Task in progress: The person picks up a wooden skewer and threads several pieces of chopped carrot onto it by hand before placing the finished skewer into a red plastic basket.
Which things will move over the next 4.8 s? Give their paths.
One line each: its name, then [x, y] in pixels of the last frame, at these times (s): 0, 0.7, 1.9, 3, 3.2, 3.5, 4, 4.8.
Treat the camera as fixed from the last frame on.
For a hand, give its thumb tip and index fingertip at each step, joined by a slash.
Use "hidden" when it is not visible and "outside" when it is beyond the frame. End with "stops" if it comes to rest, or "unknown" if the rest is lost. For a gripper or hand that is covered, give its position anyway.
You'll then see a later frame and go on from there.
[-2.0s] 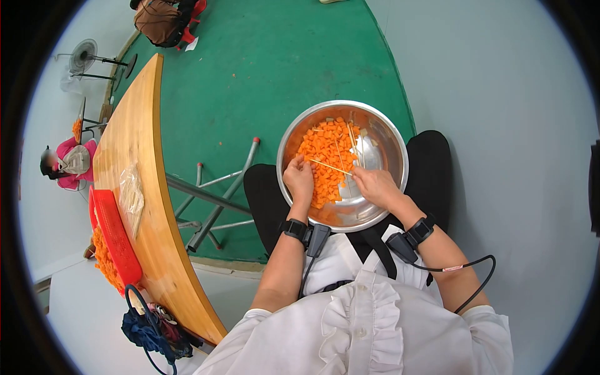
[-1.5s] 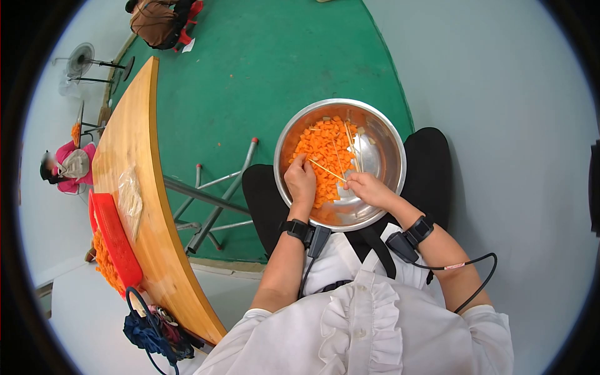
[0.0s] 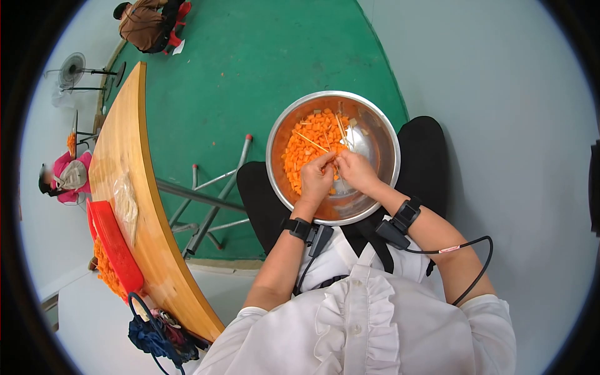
wooden skewer: [316, 144] [318, 152] [324, 154] [321, 158] stops
chopped carrot piece: [335, 155] [337, 160] [345, 161] [342, 164] stops
left hand: [328, 164]/[332, 153] [335, 165]/[335, 156] [298, 151]/[298, 146] [299, 153]/[294, 150] [298, 154]/[294, 150] [299, 155]/[295, 151] [301, 154]/[297, 150] [297, 151]/[294, 145]
right hand: [338, 159]/[339, 163] [341, 163]/[344, 166] [351, 162]/[353, 164] [348, 167]/[351, 168] [347, 167]/[351, 167] [347, 168]/[351, 168] [347, 168]/[350, 170] [342, 171]/[347, 174]

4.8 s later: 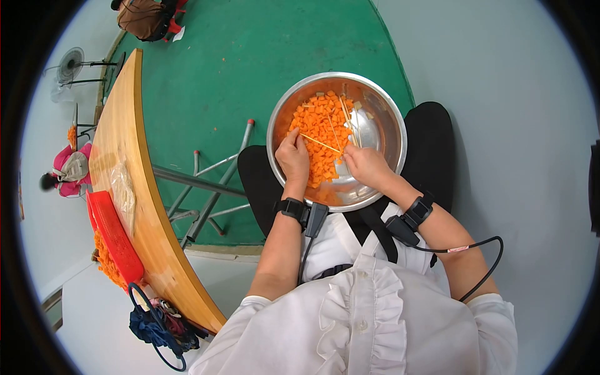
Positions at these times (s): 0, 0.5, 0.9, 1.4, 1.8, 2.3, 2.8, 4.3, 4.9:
wooden skewer: [322, 143] [321, 146] [333, 123] [335, 125] [334, 132] [323, 147] stops
chopped carrot piece: [342, 153] [335, 153] [351, 139] [352, 138] [351, 143] [345, 155] [346, 156] [343, 154] hidden
left hand: [298, 135]/[296, 128] [313, 141]/[310, 129] [298, 134]/[295, 129] [311, 148]/[309, 143] [316, 150]/[312, 147] [300, 139]/[297, 133] [301, 140]/[299, 135] [303, 142]/[301, 136] [293, 133]/[300, 132]
right hand: [345, 156]/[350, 160] [339, 155]/[336, 164] [353, 142]/[348, 149] [355, 142]/[351, 148] [352, 146]/[351, 151] [351, 156]/[352, 160] [352, 157]/[353, 161] [346, 156]/[344, 163] [342, 160]/[346, 163]

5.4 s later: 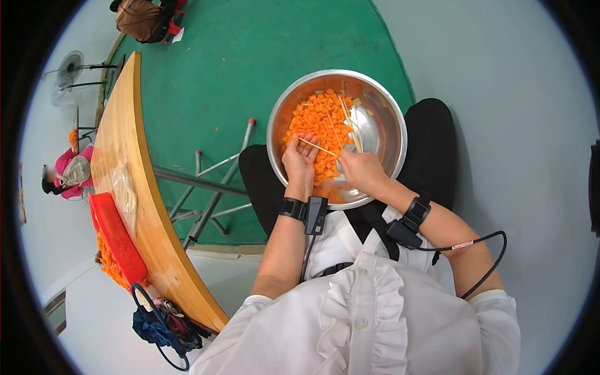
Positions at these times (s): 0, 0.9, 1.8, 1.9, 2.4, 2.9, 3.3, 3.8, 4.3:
wooden skewer: [321, 148] [314, 127] [332, 132] [331, 134] [324, 143] stops
chopped carrot piece: [301, 140] [331, 138] [349, 141] [348, 142] [342, 149] stops
left hand: [294, 136]/[302, 135] [325, 137]/[334, 139] [316, 163]/[316, 154] [319, 166]/[318, 157] [303, 138]/[305, 134] [299, 134]/[302, 129] [299, 134]/[302, 130] [300, 136]/[302, 130] [303, 137]/[307, 134]
right hand: [341, 162]/[347, 163] [334, 145]/[336, 145] [356, 144]/[357, 148] [355, 146]/[356, 150] [350, 152]/[354, 157] stops

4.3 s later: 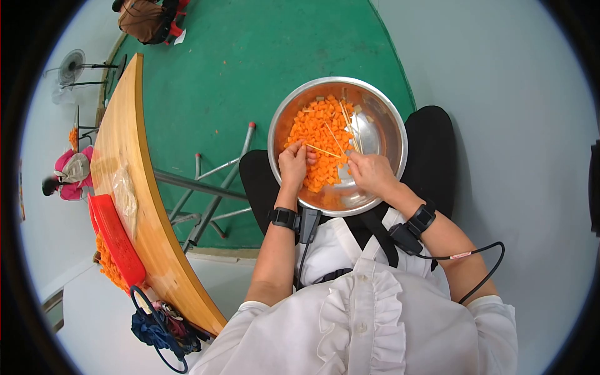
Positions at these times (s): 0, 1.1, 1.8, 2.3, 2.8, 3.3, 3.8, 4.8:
wooden skewer: [326, 152] [319, 155] [321, 154] [309, 137] [338, 130] [332, 137] [324, 143] [325, 150]
chopped carrot piece: [344, 158] [337, 165] [336, 161] [329, 149] [354, 139] [349, 144] [347, 148] [345, 155]
chopped carrot piece: [305, 144] [301, 141] [302, 141] [323, 145] [350, 137] [344, 142] [341, 147] [339, 153]
left hand: [303, 144]/[308, 140] [294, 140]/[304, 138] [296, 141]/[304, 138] [312, 145]/[323, 140] [302, 144]/[303, 138] [325, 170]/[324, 162] [299, 144]/[299, 138] [301, 146]/[299, 139]
right hand: [352, 162]/[356, 166] [341, 167]/[341, 173] [339, 164]/[339, 171] [333, 155]/[331, 165] [357, 145]/[361, 149] [356, 147]/[359, 151] [355, 152]/[358, 156] [354, 158]/[357, 160]

